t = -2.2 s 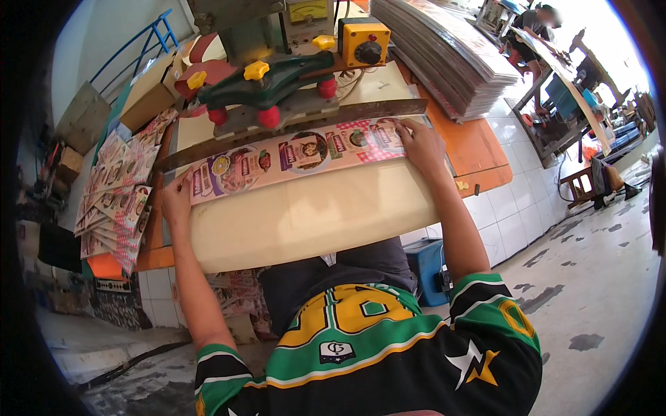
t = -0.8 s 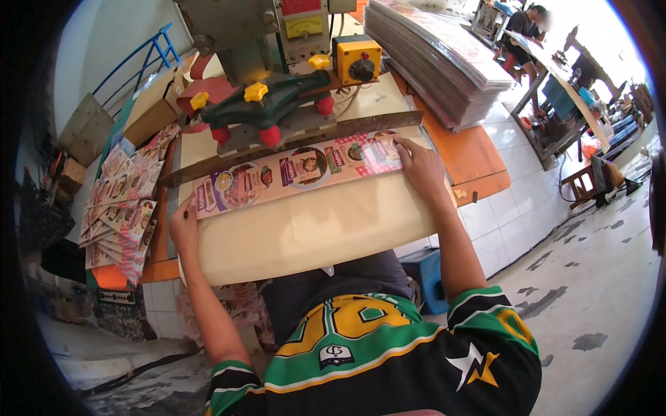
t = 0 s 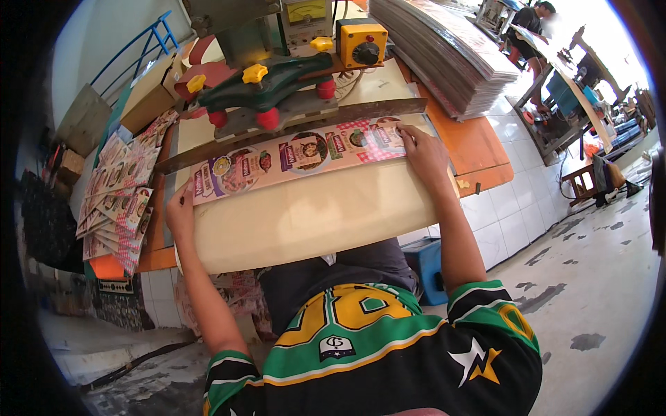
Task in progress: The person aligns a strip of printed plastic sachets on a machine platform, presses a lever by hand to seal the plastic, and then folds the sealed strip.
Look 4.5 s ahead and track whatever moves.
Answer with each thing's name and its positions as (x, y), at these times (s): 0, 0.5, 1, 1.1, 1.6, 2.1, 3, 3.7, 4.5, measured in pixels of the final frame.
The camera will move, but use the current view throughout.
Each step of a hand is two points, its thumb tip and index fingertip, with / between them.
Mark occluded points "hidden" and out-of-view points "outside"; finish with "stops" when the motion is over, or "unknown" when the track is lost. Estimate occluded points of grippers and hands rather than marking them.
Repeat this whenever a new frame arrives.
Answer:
left hand: (189, 185)/(188, 179) (191, 183)/(189, 180) (190, 184)/(189, 181) (190, 184)/(189, 180) (190, 183)/(189, 180) (190, 183)/(189, 181) (192, 184)/(191, 179) (194, 196)/(192, 185) (207, 202)/(198, 187)

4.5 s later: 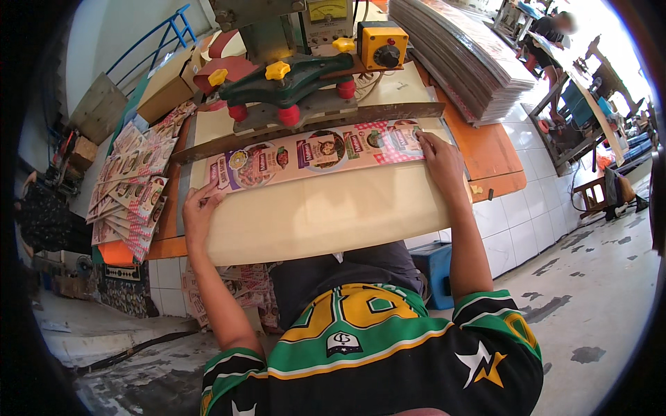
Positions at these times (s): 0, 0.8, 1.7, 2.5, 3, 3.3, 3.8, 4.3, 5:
left hand: (222, 195)/(214, 179) (222, 195)/(214, 179) (222, 194)/(214, 178) (223, 195)/(215, 179) (224, 194)/(216, 179) (225, 194)/(216, 180) (225, 194)/(216, 180) (211, 185)/(211, 173) (212, 181)/(211, 171)

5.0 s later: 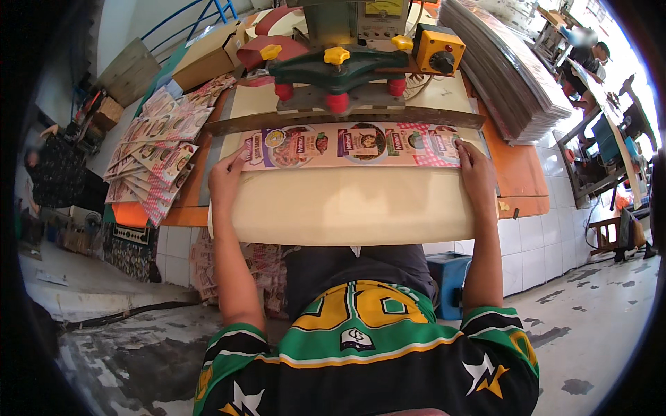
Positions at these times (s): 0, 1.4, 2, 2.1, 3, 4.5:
right hand: (462, 147)/(460, 142) (456, 141)/(457, 135) (456, 141)/(457, 135) (456, 141)/(457, 135) (461, 140)/(467, 124) (469, 144)/(472, 126)

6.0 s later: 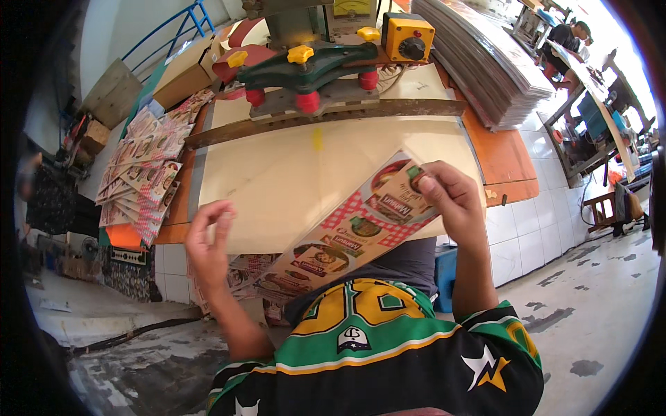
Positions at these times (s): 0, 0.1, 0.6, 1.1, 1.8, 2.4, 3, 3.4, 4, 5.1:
pink printed plastic sachet strip: (349, 231) (345, 232) (346, 243) (346, 244) (337, 244) (451, 220) (484, 184) (435, 168) (293, 195) (165, 148)
left hand: (230, 214)/(228, 202) (272, 210)/(269, 193) (359, 179)/(362, 173) (331, 187)/(342, 188) (226, 197)/(236, 196) (121, 261)/(124, 255) (142, 271)/(145, 262) (228, 288)/(229, 264) (309, 276)/(298, 227) (160, 163)/(156, 159)
right hand: (427, 179)/(415, 178) (415, 184)/(404, 182) (389, 207)/(384, 201) (372, 225)/(366, 217) (382, 245)/(379, 233) (583, 180)/(576, 164) (580, 195)/(575, 184) (547, 177)/(539, 166) (447, 194)/(433, 172) (437, 182)/(430, 182)

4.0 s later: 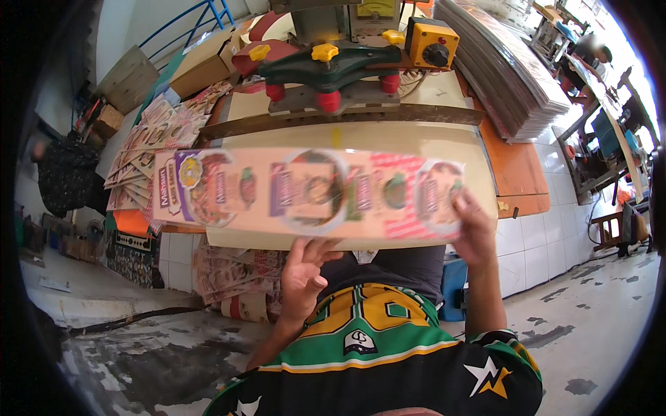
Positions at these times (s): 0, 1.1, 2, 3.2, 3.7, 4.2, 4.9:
pink printed plastic sachet strip: (307, 193) (177, 137) stops
left hand: (318, 277)/(310, 227) (172, 153)/(167, 148) (166, 153)/(164, 146) (167, 152)/(164, 144) (166, 153)/(163, 144) (168, 152)/(162, 145) (160, 165)/(155, 158)
right hand: (460, 202)/(448, 180) (451, 190)/(444, 189) (536, 99)/(550, 91) (545, 95)/(551, 96) (546, 93)/(550, 95) (547, 94)/(549, 96) (549, 101)/(553, 97)

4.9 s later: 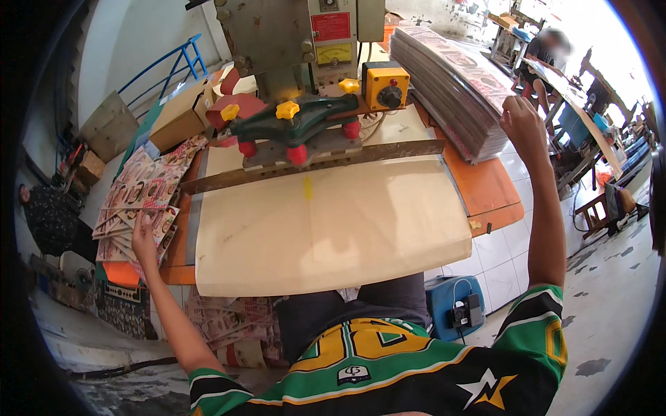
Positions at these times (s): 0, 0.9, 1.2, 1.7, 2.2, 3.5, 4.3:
pink printed plastic sachet strip: (466, 63) (465, 66) (465, 66) (466, 65) (487, 81) (505, 104) (348, 225)
left hand: (147, 218)/(141, 210) (188, 262)/(181, 247) (230, 258)/(226, 240) (234, 260)/(234, 244) (252, 259)/(251, 244) (242, 252)/(251, 235) (186, 236)/(191, 217)
right hand: (507, 114)/(510, 109) (491, 112)/(505, 100) (489, 103)/(500, 94) (508, 112)/(506, 98) (546, 135)/(557, 130) (572, 207)/(569, 193) (486, 187)/(466, 158)

